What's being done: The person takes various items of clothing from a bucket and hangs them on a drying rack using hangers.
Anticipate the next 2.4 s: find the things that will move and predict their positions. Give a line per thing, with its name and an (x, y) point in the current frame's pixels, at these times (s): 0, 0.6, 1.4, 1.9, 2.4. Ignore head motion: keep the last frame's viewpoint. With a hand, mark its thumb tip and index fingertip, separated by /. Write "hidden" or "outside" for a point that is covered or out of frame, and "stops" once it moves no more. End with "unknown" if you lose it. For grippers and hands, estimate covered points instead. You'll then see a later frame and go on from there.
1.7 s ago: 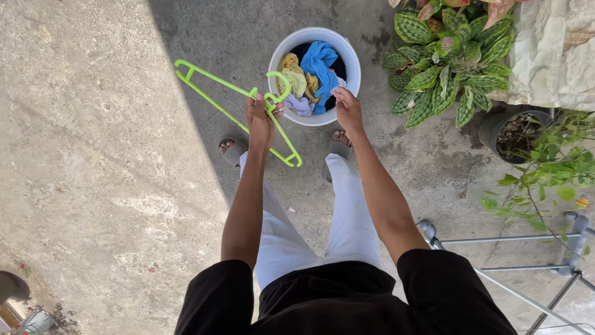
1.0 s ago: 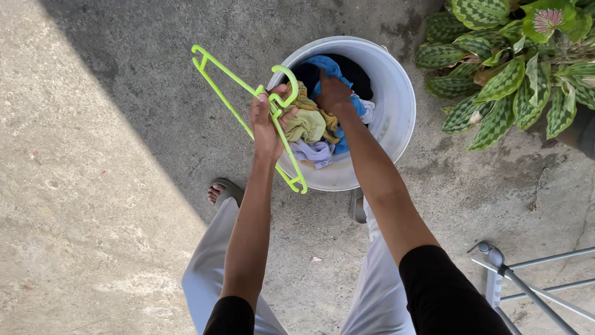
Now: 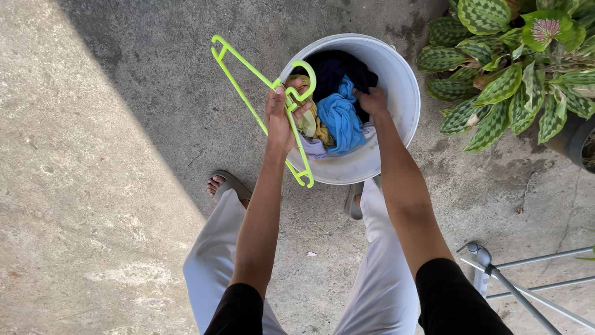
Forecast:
lime green hanger: (266, 108) (290, 148) outside hidden hidden
black trousers: (349, 73) (413, 138) hidden hidden hidden
left hand: (277, 89)/(289, 82) (288, 133)/(301, 115) unknown
right hand: (352, 92)/(358, 92) (436, 112)/(435, 125) unknown

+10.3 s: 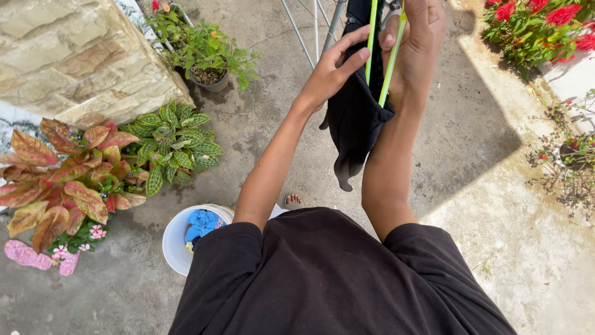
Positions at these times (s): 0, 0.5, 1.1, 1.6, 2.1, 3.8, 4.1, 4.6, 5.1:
lime green hanger: (384, 42) (484, 65) (567, 0) outside outside hidden hidden hidden hidden
black trousers: (355, 107) (410, 108) (537, 49) outside outside hidden outside outside outside
left hand: (367, 54)/(372, 28) (465, 67)/(476, 54) outside outside outside outside outside outside (498, 66)/(471, 74)
right hand: outside (510, 26)/(527, 4) (589, 25)/outside outside outside unknown

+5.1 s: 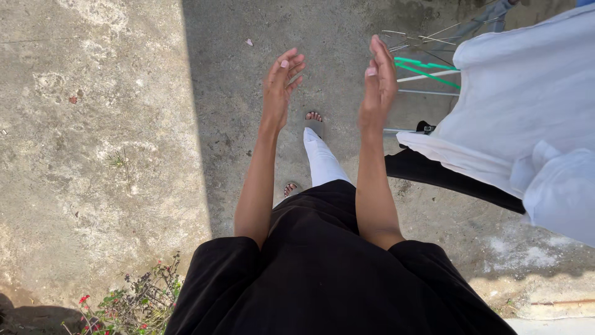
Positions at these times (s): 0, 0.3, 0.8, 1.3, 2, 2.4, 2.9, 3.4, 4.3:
left hand: (286, 61)/(296, 50) outside outside outside outside outside outside outside outside
right hand: (373, 67)/(377, 41) outside outside outside outside outside outside outside outside

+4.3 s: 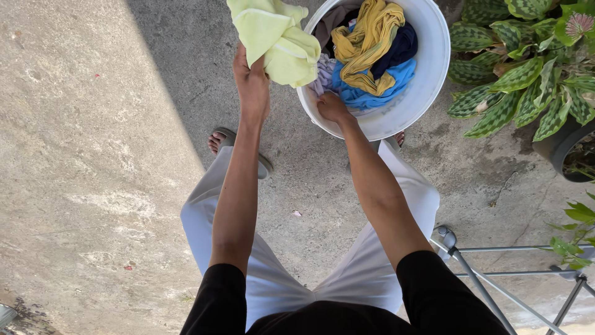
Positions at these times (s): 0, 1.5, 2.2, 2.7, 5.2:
pale green garment: (274, 39) outside outside outside outside
lavender garment: (323, 76) outside outside outside outside
left hand: (264, 50)/(262, 30) outside outside outside outside
right hand: (317, 100)/(315, 98) outside outside outside unknown

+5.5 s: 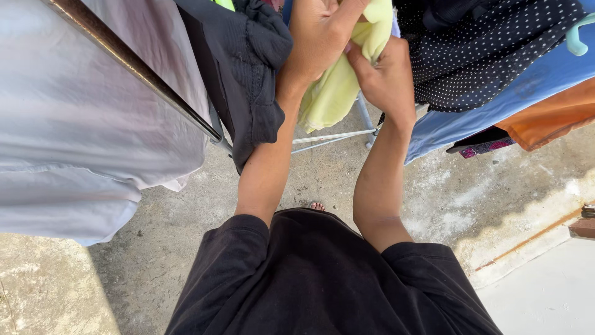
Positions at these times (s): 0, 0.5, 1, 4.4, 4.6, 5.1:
lime green hanger: (224, 4) (224, 4) (224, 4) (224, 4) (224, 4) outside
black trousers: (242, 79) (242, 79) (242, 79) (242, 79) (242, 79) (209, 71)
pale green garment: (339, 79) (420, 96) (447, 90) outside outside (305, 7)
lavender garment: outside outside outside outside outside (290, 47)
slate blue garment: hidden (328, 89) (328, 89) (328, 89) outside outside
left hand: outside/(359, 14) (388, 149)/(388, 117) (402, 100)/(404, 95) outside outside outside
right hand: (340, 55)/(346, 32) (502, 53)/(486, 50) (558, 60)/(539, 53) outside outside outside

